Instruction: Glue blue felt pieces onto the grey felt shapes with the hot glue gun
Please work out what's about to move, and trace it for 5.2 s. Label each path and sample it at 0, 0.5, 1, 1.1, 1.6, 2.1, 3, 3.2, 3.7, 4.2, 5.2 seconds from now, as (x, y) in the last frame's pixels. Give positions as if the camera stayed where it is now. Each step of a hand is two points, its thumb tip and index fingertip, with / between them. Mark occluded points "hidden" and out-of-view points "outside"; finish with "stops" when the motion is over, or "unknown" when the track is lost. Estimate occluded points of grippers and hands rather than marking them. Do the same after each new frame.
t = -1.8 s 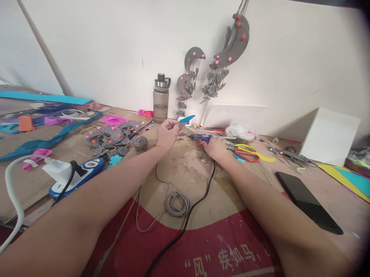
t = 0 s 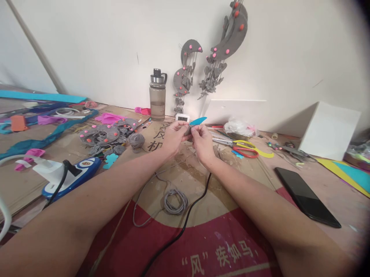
left hand: (191, 125)/(188, 126) (191, 125)/(187, 126) (185, 122)/(182, 124) (186, 123)/(183, 125) (187, 124)/(184, 126) (185, 128)/(183, 126) (184, 126)/(182, 125) (184, 127)/(182, 126) (185, 126)/(183, 126) (195, 132)/(189, 127) (190, 128)/(189, 130)

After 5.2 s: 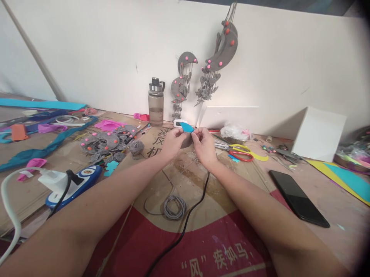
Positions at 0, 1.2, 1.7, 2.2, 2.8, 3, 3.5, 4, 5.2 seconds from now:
blue crescent partly covered in grey yarn: (187, 132) (188, 132) (187, 130) (182, 129) (178, 130) (181, 131) stops
left hand: (187, 135)/(187, 137) (189, 133)/(187, 135) (186, 131)/(183, 133) (179, 130)/(176, 131) (174, 132)/(175, 129) (178, 134)/(181, 132) stops
right hand: (194, 134)/(194, 135) (196, 133)/(195, 134) (195, 133)/(194, 131) (193, 135)/(193, 139) (188, 137)/(186, 135) (188, 138)/(185, 132) (188, 139)/(185, 134) (188, 139)/(186, 135) (189, 139)/(190, 136)

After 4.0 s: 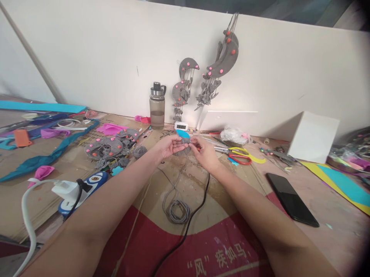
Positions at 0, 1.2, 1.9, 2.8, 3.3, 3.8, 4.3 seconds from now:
blue hot glue gun: hidden hidden hidden hidden (202, 149) (204, 137) (194, 136)
blue crescent partly covered in grey yarn: (184, 138) (185, 137) (185, 137) (186, 137) (172, 134) (174, 133) (173, 129)
left hand: (181, 140)/(183, 139) (182, 139)/(185, 138) (183, 139)/(185, 139) (185, 138)/(186, 138) (172, 135)/(170, 136) (174, 134)/(172, 135) (174, 133)/(172, 133)
right hand: (190, 145)/(188, 141) (191, 144)/(191, 142) (192, 144)/(189, 142) (192, 144)/(191, 141) (205, 139)/(206, 143) (201, 143)/(203, 141) (191, 146)/(190, 139)

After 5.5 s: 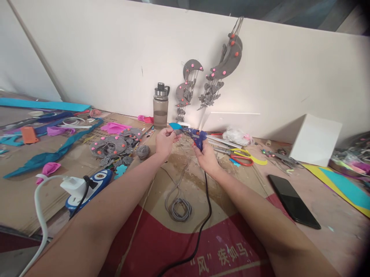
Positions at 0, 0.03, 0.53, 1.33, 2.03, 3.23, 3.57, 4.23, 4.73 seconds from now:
blue hot glue gun: (197, 137) (197, 137) (198, 137) (195, 139) (198, 138) (207, 148) stops
blue crescent partly covered in grey yarn: (176, 129) (176, 129) (176, 128) (177, 129) (175, 128) (188, 132) (191, 134) stops
left hand: (176, 131)/(174, 131) (176, 131)/(174, 131) (175, 131)/(172, 130) (177, 132)/(175, 132) (174, 130)/(173, 129) (187, 135)/(184, 134) (191, 137)/(187, 136) stops
right hand: (194, 146)/(194, 139) (194, 145)/(194, 139) (196, 145)/(195, 140) (192, 147)/(191, 140) (195, 145)/(195, 138) (186, 144)/(189, 140) (198, 139)/(197, 139) (200, 138)/(199, 139) (200, 137)/(199, 138)

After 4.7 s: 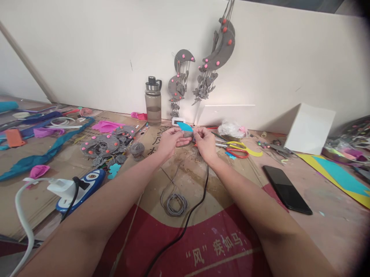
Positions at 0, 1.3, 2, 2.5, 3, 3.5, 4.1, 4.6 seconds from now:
blue crescent partly covered in grey yarn: (186, 130) (187, 143) (184, 143) stops
left hand: (186, 132)/(183, 132) (186, 144)/(184, 143) (182, 145)/(180, 144) stops
right hand: (194, 132)/(193, 133) (194, 145)/(194, 147) (191, 147)/(190, 149) stops

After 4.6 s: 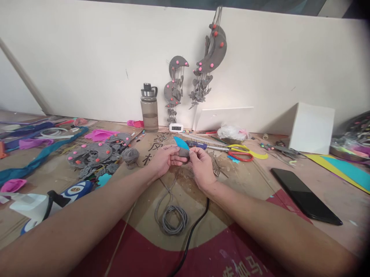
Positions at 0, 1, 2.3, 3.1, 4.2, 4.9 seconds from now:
left hand: (181, 149)/(180, 150) (184, 149)/(180, 153) (187, 154)/(184, 159) (185, 150)/(186, 156) (183, 147)/(183, 153) (191, 158)/(181, 147)

